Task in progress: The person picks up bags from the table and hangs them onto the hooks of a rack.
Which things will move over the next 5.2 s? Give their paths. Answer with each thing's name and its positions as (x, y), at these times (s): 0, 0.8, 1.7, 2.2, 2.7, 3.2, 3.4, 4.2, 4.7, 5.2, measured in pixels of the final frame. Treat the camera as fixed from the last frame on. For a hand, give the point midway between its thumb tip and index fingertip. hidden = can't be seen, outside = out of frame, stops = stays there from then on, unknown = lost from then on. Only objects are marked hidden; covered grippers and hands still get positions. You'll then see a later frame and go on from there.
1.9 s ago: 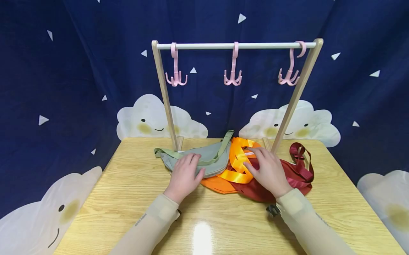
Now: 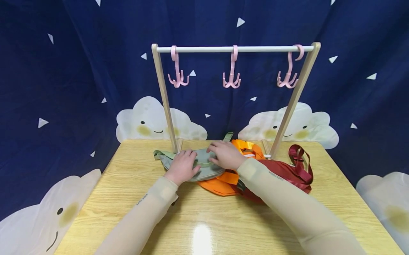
gray-green shoulder bag: (201, 164) (201, 164) (201, 164) (201, 169) (201, 172) (202, 174) stops
left hand: (200, 161) (198, 165) (196, 163) (196, 158) (198, 157) (198, 153) (198, 150) (196, 143) (195, 140) (195, 137)
right hand: (211, 156) (213, 163) (216, 160) (215, 152) (215, 151) (216, 147) (217, 144) (219, 138) (218, 132) (218, 130)

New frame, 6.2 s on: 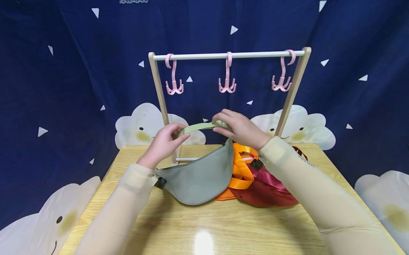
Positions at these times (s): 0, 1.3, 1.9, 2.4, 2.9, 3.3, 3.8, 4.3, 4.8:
gray-green shoulder bag: (198, 179) (201, 179) (202, 177) (201, 176) (199, 174) (199, 172) (198, 167) stops
left hand: (190, 133) (184, 119) (183, 110) (181, 104) (179, 100) (179, 97) (178, 94) (176, 92) (175, 92)
right hand: (214, 128) (213, 112) (211, 102) (209, 97) (207, 93) (206, 91) (204, 88) (200, 86) (197, 87)

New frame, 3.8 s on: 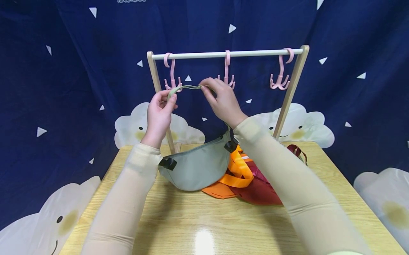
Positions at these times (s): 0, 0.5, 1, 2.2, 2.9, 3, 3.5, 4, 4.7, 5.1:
right hand: (202, 88) (198, 85) (196, 87) (193, 84) (195, 87) (195, 88) (192, 90) stops

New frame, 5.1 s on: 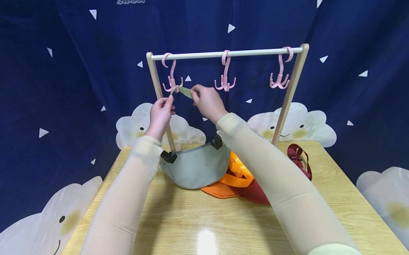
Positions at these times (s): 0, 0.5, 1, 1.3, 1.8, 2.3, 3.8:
left hand: (174, 98) (176, 102) (173, 112) (172, 116) (172, 119) (177, 127) (207, 156)
right hand: (193, 92) (193, 97) (198, 101) (202, 104) (207, 113) (217, 123) (231, 151)

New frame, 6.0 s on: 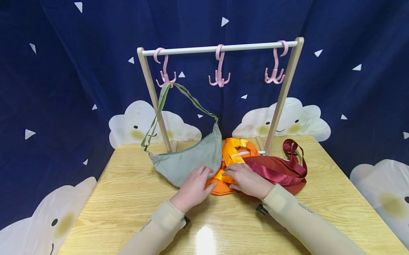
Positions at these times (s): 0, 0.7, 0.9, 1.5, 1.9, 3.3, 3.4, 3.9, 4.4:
right hand: (228, 182) (232, 177) (234, 177) (234, 180) (229, 179) (222, 181) (222, 180) (222, 178) (226, 174)

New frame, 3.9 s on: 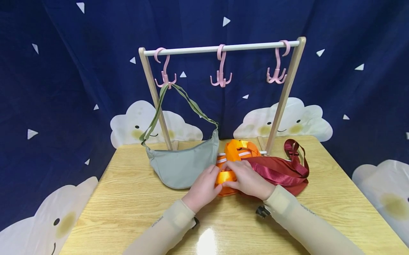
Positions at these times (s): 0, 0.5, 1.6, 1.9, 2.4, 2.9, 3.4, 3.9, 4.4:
left hand: (223, 178) (222, 175) (217, 171) (215, 169) (214, 168) (213, 165) (214, 163) (213, 157) (214, 151)
right hand: (224, 178) (227, 174) (231, 168) (233, 165) (236, 164) (238, 162) (240, 158) (241, 152) (243, 144)

